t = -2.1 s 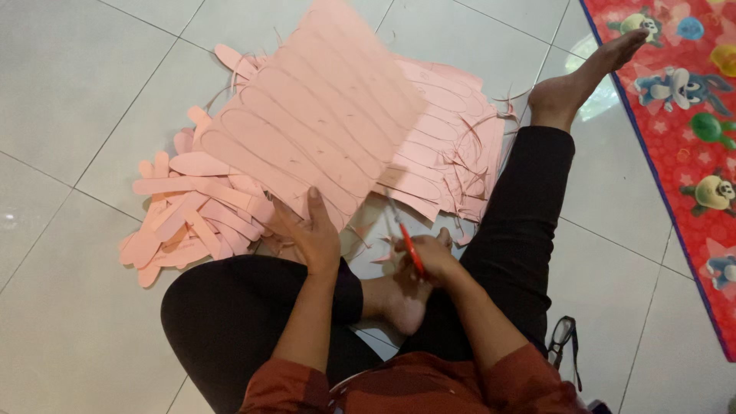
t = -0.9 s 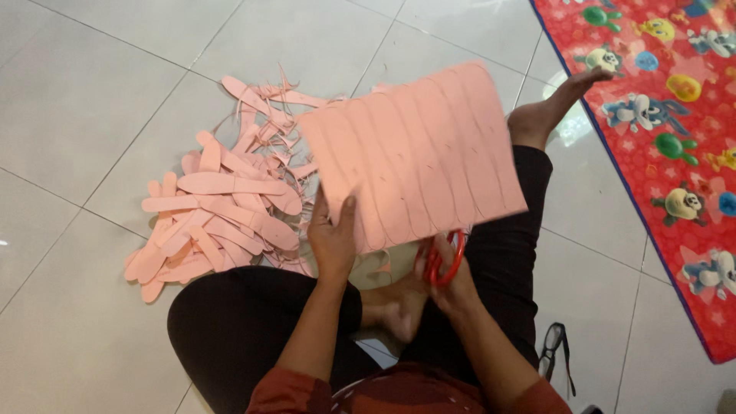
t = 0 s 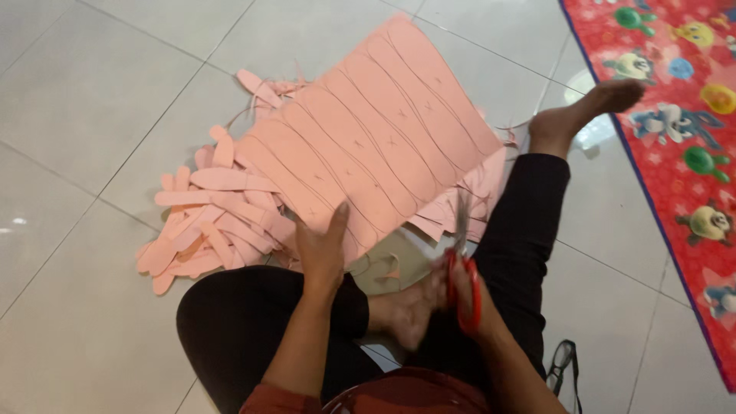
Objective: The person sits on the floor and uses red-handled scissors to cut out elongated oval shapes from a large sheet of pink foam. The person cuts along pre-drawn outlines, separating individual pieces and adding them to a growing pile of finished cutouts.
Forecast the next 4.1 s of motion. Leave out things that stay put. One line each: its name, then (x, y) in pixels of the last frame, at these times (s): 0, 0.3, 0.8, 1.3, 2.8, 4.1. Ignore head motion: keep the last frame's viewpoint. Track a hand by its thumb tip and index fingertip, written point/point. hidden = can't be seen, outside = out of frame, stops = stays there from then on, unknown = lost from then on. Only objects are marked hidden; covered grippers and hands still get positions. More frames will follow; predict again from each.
red-handled scissors: (461, 262) (425, 294) (430, 301) (441, 304) (433, 315) (435, 309)
large pink foam sheet with outlines: (368, 140) (373, 140) (402, 152) (410, 158) (432, 163) (456, 171)
left hand: (344, 204)/(318, 186) (342, 209)/(319, 189) (351, 219)/(339, 197) (355, 221)/(343, 198) (374, 219)/(364, 198) (388, 226)/(367, 200)
right hand: (457, 261)/(440, 258) (422, 315)/(409, 304) (420, 316)/(409, 297) (435, 323)/(427, 317) (425, 324)/(427, 334) (424, 316)/(428, 329)

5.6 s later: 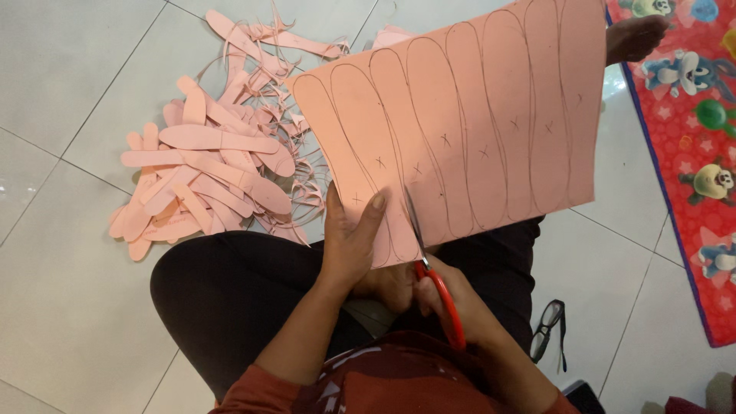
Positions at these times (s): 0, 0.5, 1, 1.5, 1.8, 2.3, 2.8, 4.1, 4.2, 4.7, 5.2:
large pink foam sheet with outlines: (454, 132) (458, 131) (454, 133) (455, 131) (456, 133) (432, 147) (459, 168) (456, 172) (457, 169) (465, 168) (451, 171)
left hand: (381, 196)/(365, 168) (387, 198)/(367, 170) (379, 195)/(361, 166) (381, 199)/(366, 172) (377, 197)/(365, 169) (370, 193)/(360, 167) (385, 204)/(377, 176) (384, 194)/(383, 182) (383, 195)/(383, 181) (382, 195)/(381, 180) (368, 181)/(372, 171)
right hand: (419, 277)/(408, 280) (418, 270)/(413, 286) (416, 269)/(416, 290) (421, 260)/(413, 284) (414, 265)/(414, 285) (430, 278)/(416, 292) (421, 263)/(416, 287) (416, 262)/(410, 275) (418, 263)/(403, 264) (416, 260)/(415, 284) (415, 265)/(418, 287)

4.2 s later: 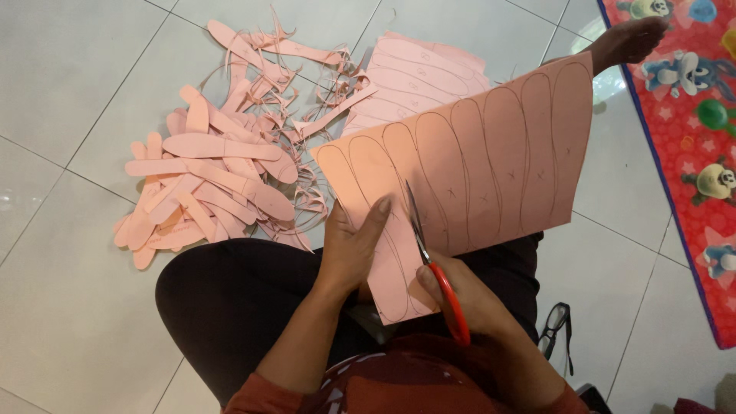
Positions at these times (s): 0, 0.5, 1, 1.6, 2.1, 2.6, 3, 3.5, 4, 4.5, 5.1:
red-handled scissors: (428, 262) (428, 262) (425, 263) (426, 254) (429, 251) (426, 238) (422, 222) (417, 207) (418, 244) (425, 253) (431, 258)
large pink foam sheet with outlines: (460, 175) (468, 174) (454, 177) (461, 186) (456, 189) (456, 190) (469, 178) (373, 160) stops
pink foam strip with two outlines: hidden hidden hidden hidden hidden hidden (379, 258) (377, 244) (362, 257) (378, 263) (383, 265)
left hand: (386, 201)/(386, 187) (385, 201)/(383, 185) (371, 187)/(375, 177) (382, 196)/(383, 188) (380, 198)/(381, 190) (385, 202)/(388, 192) (393, 210)/(398, 203) (375, 197)/(379, 184) (359, 201)/(364, 180) (379, 206)/(381, 189) (384, 206)/(386, 188)
right hand: (422, 268)/(407, 269) (420, 265)/(420, 289) (419, 270)/(423, 292) (418, 256)/(412, 276) (420, 257)/(422, 283) (418, 245)/(420, 272) (414, 233)/(407, 236) (403, 223)/(407, 240) (407, 264)/(398, 248) (417, 273)/(440, 212) (422, 265)/(415, 275)

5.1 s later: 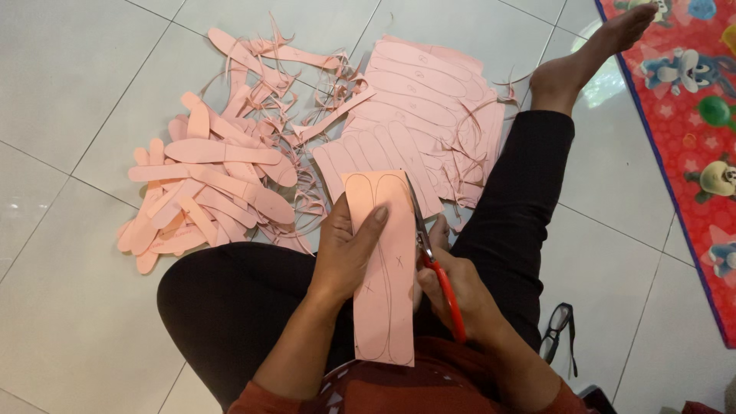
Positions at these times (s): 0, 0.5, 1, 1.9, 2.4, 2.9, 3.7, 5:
red-handled scissors: (431, 259) (438, 251) (443, 255) (454, 222) (446, 223) (444, 230) (437, 241) (439, 254)
pink foam strip with two outlines: (383, 267) (386, 278) (385, 281) (377, 219) (358, 228) (348, 219) (326, 196) (329, 172)
left hand: (383, 208)/(385, 190) (397, 220)/(400, 199) (401, 228)/(404, 207) (392, 223)/(408, 206) (390, 225)/(402, 216) (379, 223)/(383, 209) (383, 201)/(386, 192) (387, 203)/(376, 191)
right hand: (422, 267)/(415, 277) (426, 257)/(420, 220) (435, 260)/(423, 262) (462, 229)/(430, 252) (447, 230)/(418, 240) (449, 234)/(422, 249) (438, 254)/(423, 268) (433, 262)/(428, 278)

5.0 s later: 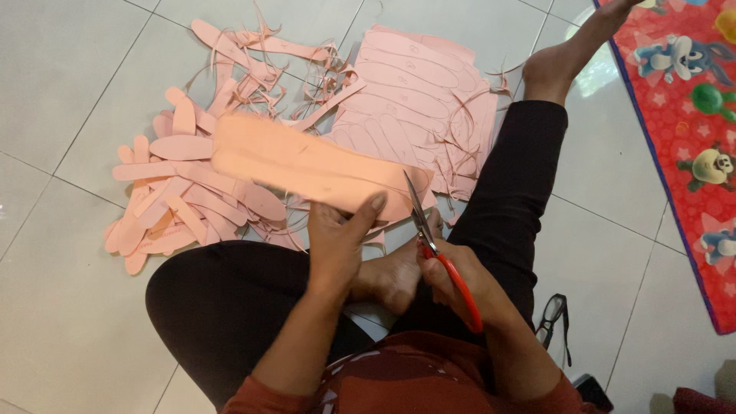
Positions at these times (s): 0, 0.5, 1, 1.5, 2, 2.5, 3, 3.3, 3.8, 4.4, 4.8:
pink foam strip with two outlines: (320, 167) (319, 154) (327, 143) (329, 139) (334, 134) (336, 134) (355, 139) (353, 139) (356, 142) (372, 151) (372, 151)
left hand: (379, 198)/(368, 186) (389, 201)/(357, 174) (390, 201)/(362, 170) (386, 204)/(362, 174) (381, 208)/(361, 174) (370, 194)/(361, 174) (383, 206)/(378, 186) (382, 203)/(378, 185) (376, 198)/(371, 171) (386, 205)/(384, 184) (382, 207)/(322, 154)
right hand: (426, 256)/(422, 273) (433, 261)/(408, 225) (430, 259)/(413, 264) (422, 262)/(422, 272) (423, 262)/(425, 277) (424, 261)/(428, 281) (421, 258)/(423, 278) (423, 258)/(425, 279) (423, 264)/(422, 273) (423, 260)/(425, 286) (423, 260)/(430, 278)

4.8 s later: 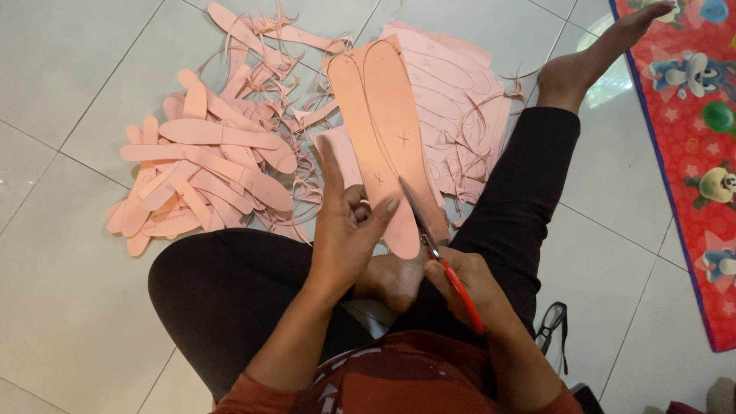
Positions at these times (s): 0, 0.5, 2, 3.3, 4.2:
pink foam strip with two outlines: (385, 147) (397, 152) (411, 176) (418, 200) (416, 196)
left hand: (392, 203)/(334, 146) (402, 211)/(365, 152) (400, 213)/(385, 172) (399, 213)/(391, 174) (398, 201)/(378, 159)
right hand: (427, 260)/(433, 278) (431, 261)/(432, 281) (428, 259)/(428, 281) (426, 260)/(413, 259) (413, 271)/(415, 262)

